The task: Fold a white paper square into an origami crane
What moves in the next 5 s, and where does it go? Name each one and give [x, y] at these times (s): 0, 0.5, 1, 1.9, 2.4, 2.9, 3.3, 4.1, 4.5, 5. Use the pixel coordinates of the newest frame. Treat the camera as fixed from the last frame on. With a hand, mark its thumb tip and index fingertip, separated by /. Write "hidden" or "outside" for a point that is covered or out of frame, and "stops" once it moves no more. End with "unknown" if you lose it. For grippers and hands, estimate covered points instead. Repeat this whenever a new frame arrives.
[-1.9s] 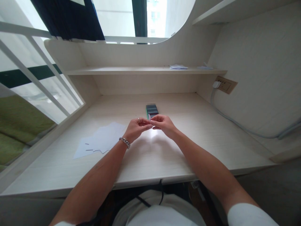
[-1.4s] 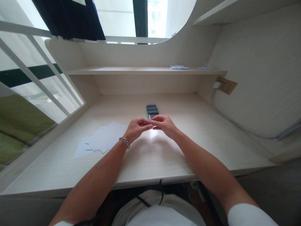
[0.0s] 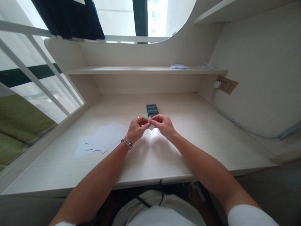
left hand: [152, 124]/[148, 123] [152, 124]/[149, 122] [152, 123]/[150, 119] [153, 124]/[150, 119] [153, 123]/[148, 119] [152, 123]/[148, 123] [151, 120]/[148, 122] stops
right hand: [149, 121]/[151, 121] [149, 120]/[150, 120] [149, 121]/[150, 121] [149, 121]/[152, 122] [149, 121]/[151, 122] [147, 124]/[150, 123] [146, 125]/[150, 127] stops

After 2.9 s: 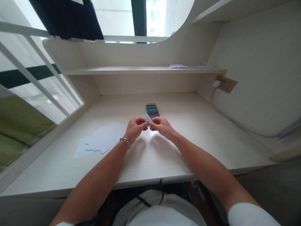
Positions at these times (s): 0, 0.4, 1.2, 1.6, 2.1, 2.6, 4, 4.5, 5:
small folded white paper: [148, 120] [148, 122] [148, 127] [148, 126] [147, 124] [149, 123] [150, 124] [148, 121] [147, 121]
left hand: [151, 123]/[147, 123] [150, 120]/[148, 122] [149, 119]/[146, 123] [148, 118]/[146, 122] [149, 119]/[145, 123] [147, 119]/[147, 117] [149, 120]/[147, 119] [147, 117]/[145, 116] [151, 120]/[149, 121]

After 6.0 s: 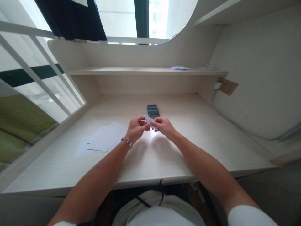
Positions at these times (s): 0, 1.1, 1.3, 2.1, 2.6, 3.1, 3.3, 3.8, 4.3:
left hand: [154, 124]/[150, 121] [147, 117]/[147, 118] [147, 119]/[147, 117] [147, 119]/[146, 118] [151, 122]/[148, 118] [152, 121]/[148, 118] [152, 121]/[147, 118] [152, 125]/[148, 127] [152, 121]/[149, 124]
right hand: [149, 122]/[152, 125] [151, 120]/[153, 119] [151, 121]/[152, 119] [152, 121]/[152, 119] [150, 121]/[153, 118] [150, 120]/[149, 123] [150, 120]/[151, 123] [149, 122]/[152, 121] [148, 122]/[151, 121]

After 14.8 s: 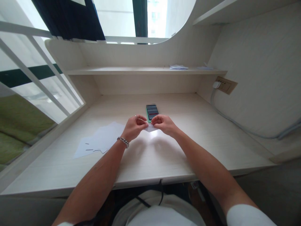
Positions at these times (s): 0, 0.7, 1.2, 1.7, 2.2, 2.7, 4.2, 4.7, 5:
right hand: [154, 127]/[152, 122] [155, 125]/[153, 121] [152, 120]/[154, 119] [149, 120]/[147, 119] [151, 122]/[150, 121] [150, 124]/[150, 123] stops

